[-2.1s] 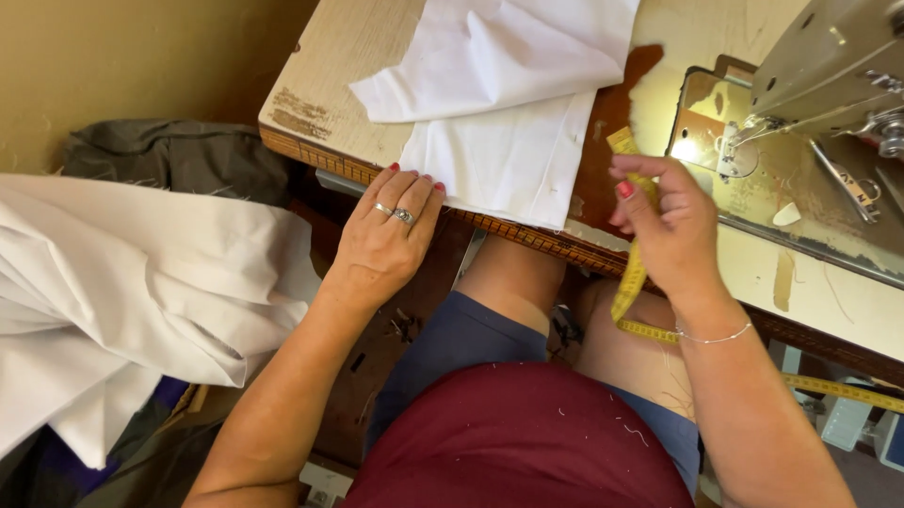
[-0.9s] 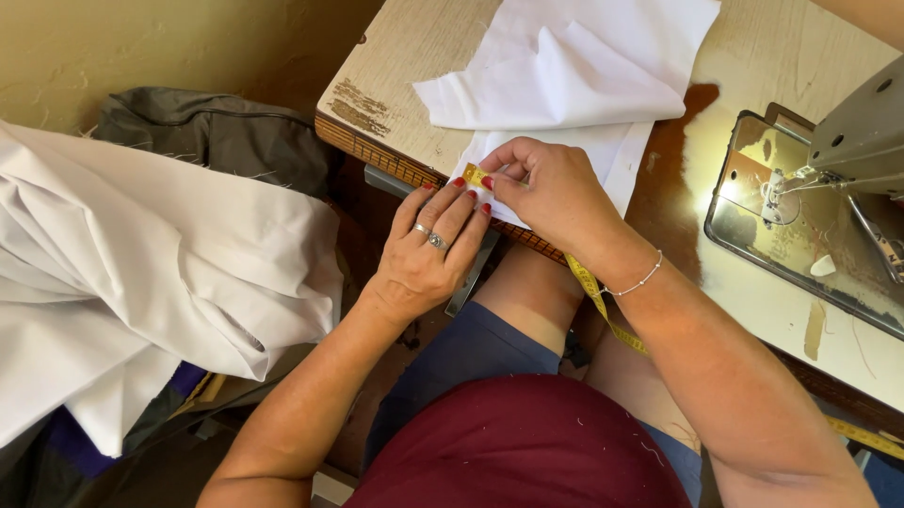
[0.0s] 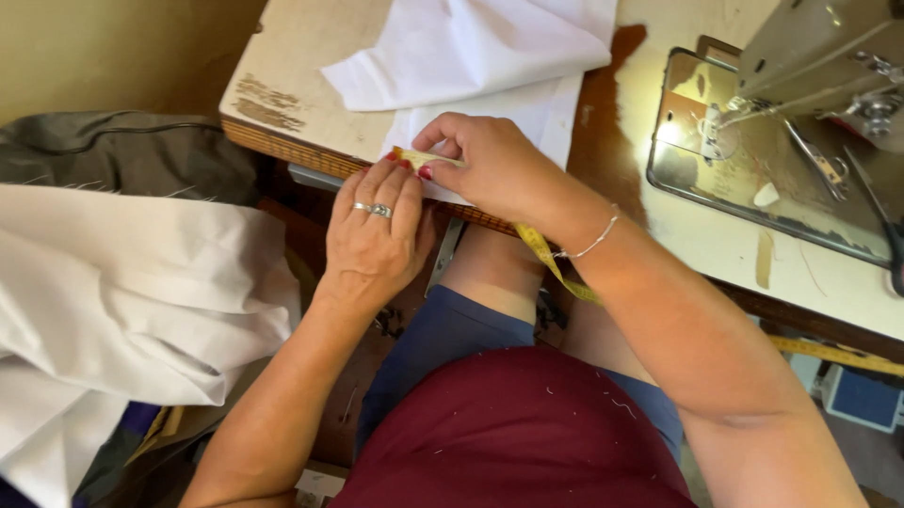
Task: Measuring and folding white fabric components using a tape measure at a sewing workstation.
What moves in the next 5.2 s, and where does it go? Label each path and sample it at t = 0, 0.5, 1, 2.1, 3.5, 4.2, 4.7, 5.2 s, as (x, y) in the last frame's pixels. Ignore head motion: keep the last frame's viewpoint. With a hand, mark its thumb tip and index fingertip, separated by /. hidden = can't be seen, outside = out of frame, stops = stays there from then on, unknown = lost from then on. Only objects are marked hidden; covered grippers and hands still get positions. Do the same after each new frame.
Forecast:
yellow tape measure: (540, 250) (519, 193) (528, 195) (528, 195) (538, 179) (659, 301) (695, 291) (692, 215)
folded white fabric piece: (487, 71) (487, 91) (488, 88) (501, 82) (510, 59) (517, 84) (535, 103) (546, 110)
left hand: (429, 204)/(417, 176) (476, 240)/(449, 169) (474, 236)/(448, 170) (464, 220)/(445, 170) (492, 0)/outside (399, 144)/(404, 131) (414, 167)/(442, 165) (424, 176)/(447, 179)
right hand: (431, 167)/(423, 152) (559, 204)/(549, 197) (575, 212)/(572, 202) (575, 214)/(574, 203) (554, 206)/(554, 197) (602, 197)/(597, 216) (663, 160)/(652, 165) (666, 202)/(674, 201)

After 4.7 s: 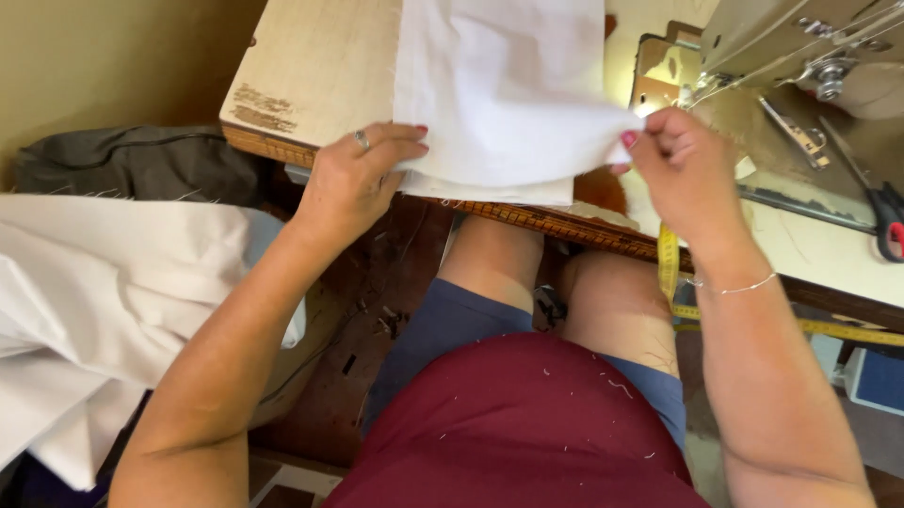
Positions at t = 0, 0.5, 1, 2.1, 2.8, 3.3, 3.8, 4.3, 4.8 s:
yellow tape measure: (668, 261) (664, 190) (640, 165) (582, 181) (644, 257) (461, 120) (460, 136) (459, 139) (552, 144)
folded white fabric piece: (501, 92) (514, 98) (497, 98) (484, 98) (486, 86) (474, 67) (481, 75) (482, 77) (483, 88)
left hand: (394, 157)/(418, 153) (404, 165)/(424, 166) (387, 175)/(392, 162) (372, 179)/(392, 176) (506, 231)/(474, 153) (498, 248)/(475, 175) (514, 220)/(468, 147) (510, 219)/(467, 146) (527, 238)/(487, 135)
right hand: (629, 139)/(619, 144) (637, 179)/(647, 179) (667, 196)/(647, 185) (598, 218)/(570, 214) (566, 135)/(541, 129) (502, 120)/(475, 118) (512, 136)/(481, 138) (506, 138)/(477, 141) (622, 165)/(601, 169)

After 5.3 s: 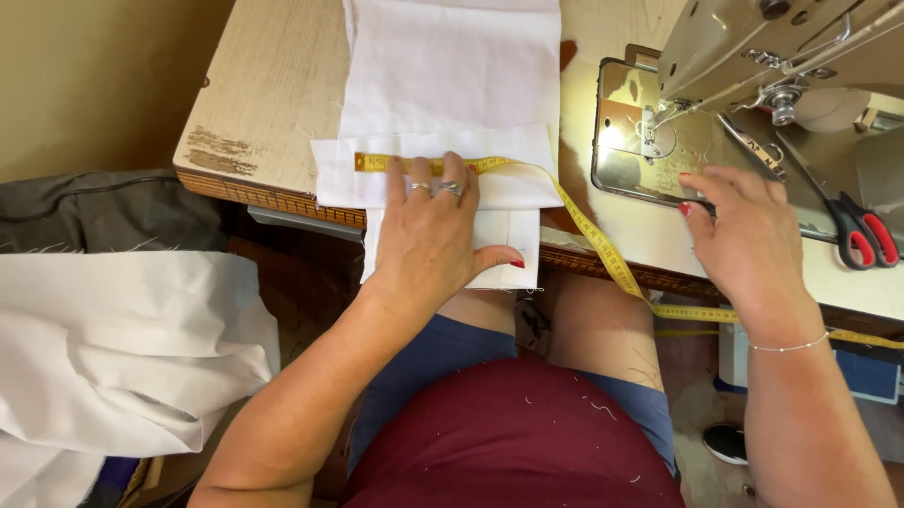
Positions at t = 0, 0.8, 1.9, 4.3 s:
yellow tape measure: (582, 223) (582, 227) (591, 233) (614, 246)
folded white fabric piece: (449, 120) (452, 112) (450, 106) (458, 70)
white tailor's chalk: (705, 189) (704, 194) (770, 249) hidden
left hand: (525, 256)/(459, 169) (534, 266)/(494, 165) (536, 262)/(506, 163) (526, 252)/(504, 164)
right hand: (698, 208)/(689, 181) (726, 198)/(714, 187) (780, 264)/(795, 210) unknown

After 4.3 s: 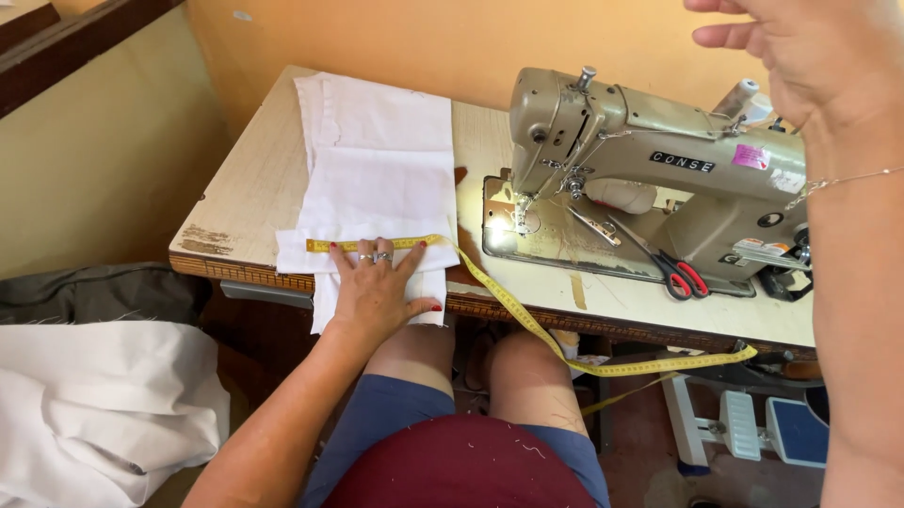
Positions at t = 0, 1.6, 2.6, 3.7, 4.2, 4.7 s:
yellow tape measure: (501, 294) (497, 291) (412, 235) (421, 238) stops
folded white fabric piece: (379, 183) (369, 202) (355, 194) (367, 200) stops
left hand: (439, 304)/(417, 242) (437, 303)/(418, 245) (429, 300)/(395, 233) (451, 304)/(416, 235) (449, 303)/(418, 238) (443, 300)/(417, 242)

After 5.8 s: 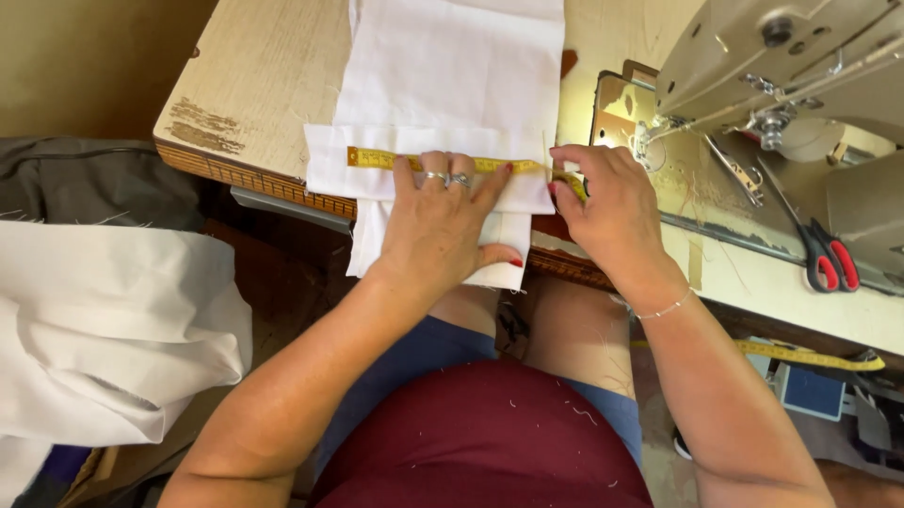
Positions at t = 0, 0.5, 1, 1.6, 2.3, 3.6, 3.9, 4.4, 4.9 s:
yellow tape measure: (530, 167) (563, 282) (587, 392) (539, 337) (558, 259) (511, 221) (511, 222) (513, 223) (481, 307)
folded white fabric piece: (445, 106) (453, 132) (432, 149) (479, 125) (455, 120) stops
white tailor's chalk: hidden (640, 296) (606, 340) (577, 331) (678, 242) (595, 208) (596, 211) (597, 212) (545, 299)
left hand: (516, 254)/(498, 167) (434, 204)/(423, 157) (539, 388)/(548, 345) (507, 189)/(509, 116) (392, 245)/(406, 239) (364, 195)/(350, 204) (360, 196)/(356, 200) (359, 196)/(355, 200) (349, 264)/(336, 268)
right hand: (559, 180)/(556, 152) (642, 321)/(625, 307) (612, 380)/(598, 359) (580, 358)/(568, 356) (667, 273)/(673, 253) (599, 237)/(582, 208) (598, 240)/(581, 209) (596, 240)/(580, 210) (565, 326)/(539, 309)

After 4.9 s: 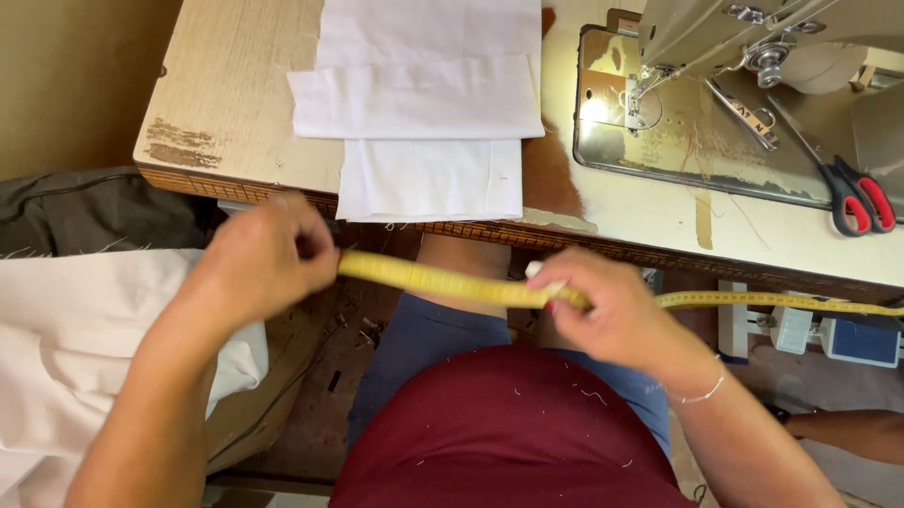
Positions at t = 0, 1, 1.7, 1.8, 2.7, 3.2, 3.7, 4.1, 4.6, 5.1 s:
yellow tape measure: (473, 288) (547, 271) (528, 197) stops
white tailor's chalk: (538, 272) (554, 244) (586, 193) stops
left hand: (335, 259)/(325, 264) (488, 257)/(481, 267) (486, 185)/(477, 191) (487, 185)/(476, 191) (490, 191)/(477, 188) (487, 198)/(473, 188) (490, 198)/(476, 186) (489, 198)/(475, 186) (478, 187)/(475, 184) (478, 186)/(474, 183)
right hand: (562, 298)/(533, 283) (537, 279)/(533, 258) (562, 203)/(561, 213) (561, 204)/(561, 213) (560, 206)/(560, 213) stops

